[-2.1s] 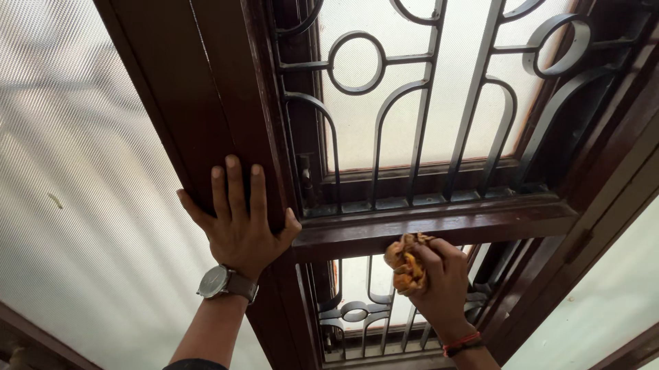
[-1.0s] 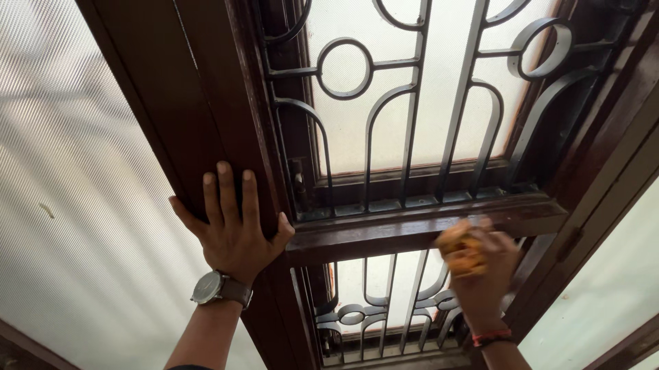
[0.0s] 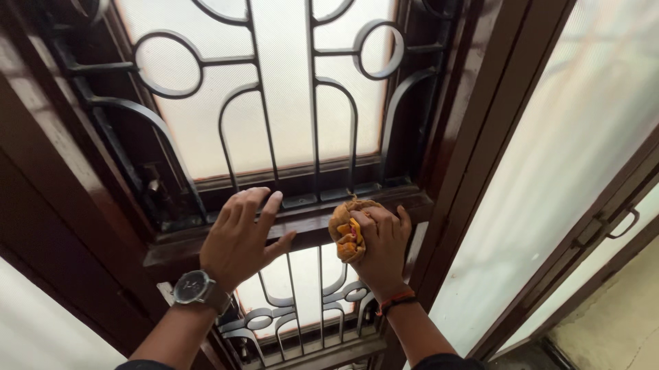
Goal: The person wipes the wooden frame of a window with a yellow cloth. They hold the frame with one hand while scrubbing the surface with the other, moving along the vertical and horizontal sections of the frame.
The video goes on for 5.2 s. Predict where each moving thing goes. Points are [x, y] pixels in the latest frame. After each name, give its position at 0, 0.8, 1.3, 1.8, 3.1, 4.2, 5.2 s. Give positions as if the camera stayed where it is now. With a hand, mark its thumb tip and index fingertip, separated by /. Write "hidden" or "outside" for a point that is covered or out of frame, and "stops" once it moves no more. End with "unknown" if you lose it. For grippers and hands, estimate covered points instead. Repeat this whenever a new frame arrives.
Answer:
yellow-orange cloth: [349, 229] [352, 231] [415, 220] [422, 224] [409, 206] [390, 218] [405, 221]
left hand: [296, 234]/[278, 194] [292, 187]/[279, 174] [293, 184]/[281, 172] [298, 186]/[282, 175] [294, 189]/[272, 170] stops
right hand: [340, 236]/[355, 213] [345, 235]/[358, 214] [406, 231]/[426, 213] [411, 233]/[430, 218] [399, 215]/[410, 197] [385, 234]/[397, 201] [400, 235]/[417, 202]

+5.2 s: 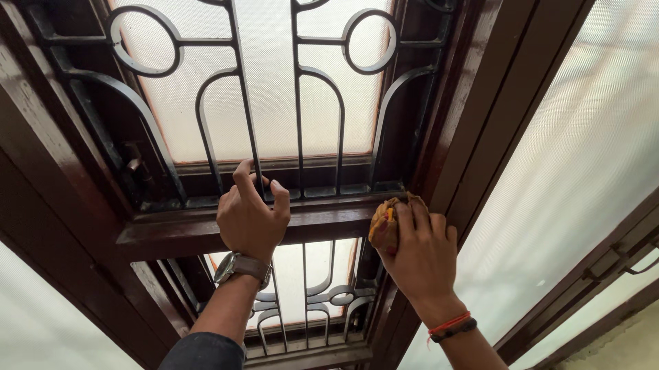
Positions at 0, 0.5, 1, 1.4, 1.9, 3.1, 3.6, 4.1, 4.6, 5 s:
yellow-orange cloth: [385, 225] [381, 195] [370, 201] [375, 197] [378, 196] [359, 207] [382, 207] [389, 213] [386, 214] [392, 216]
right hand: [379, 240]/[399, 206] [367, 215]/[376, 186] [368, 209]/[382, 184] [373, 205]/[383, 184] [369, 206]/[393, 186] [344, 218]/[374, 204] [368, 225]/[403, 202] [370, 227]/[405, 213] [369, 226]/[400, 206] [372, 228]/[405, 207]

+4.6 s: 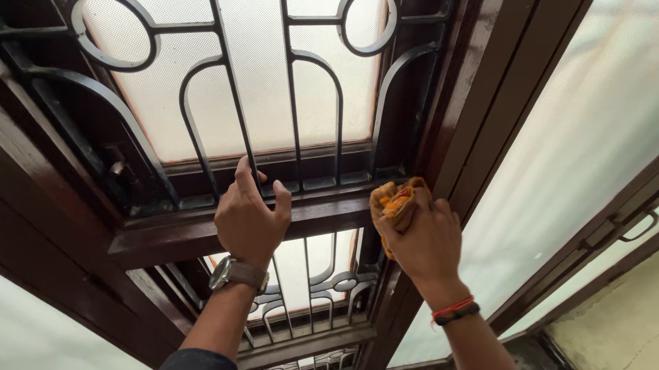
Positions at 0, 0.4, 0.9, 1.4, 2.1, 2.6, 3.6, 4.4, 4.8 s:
yellow-orange cloth: [394, 207] [401, 208] [344, 217] [396, 211] [400, 218] [398, 213] [405, 221] [401, 222] [337, 231]
right hand: [377, 220]/[409, 198] [380, 222]/[414, 198] [329, 233]/[361, 215] [380, 222]/[414, 200] [387, 228]/[421, 204] [387, 220]/[416, 199] [388, 224]/[417, 198] [388, 226]/[416, 202] [329, 242]/[357, 220]

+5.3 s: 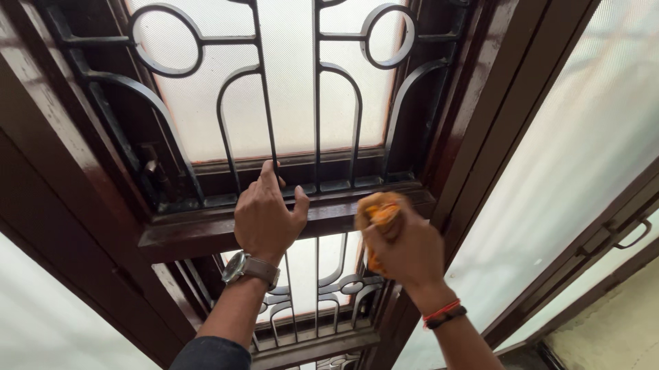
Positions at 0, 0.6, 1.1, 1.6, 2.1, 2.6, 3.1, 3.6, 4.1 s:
yellow-orange cloth: [379, 219] [384, 193] [405, 201] [364, 204] [328, 212] [406, 204] [400, 181] [322, 212] [363, 181]
right hand: [371, 225]/[390, 203] [360, 208]/[393, 179] [389, 200]/[414, 189] [353, 215]/[379, 194] [333, 234]/[345, 198] [386, 207]/[417, 191] [385, 196]/[405, 169] [321, 208]/[329, 196] [356, 188]/[374, 172]

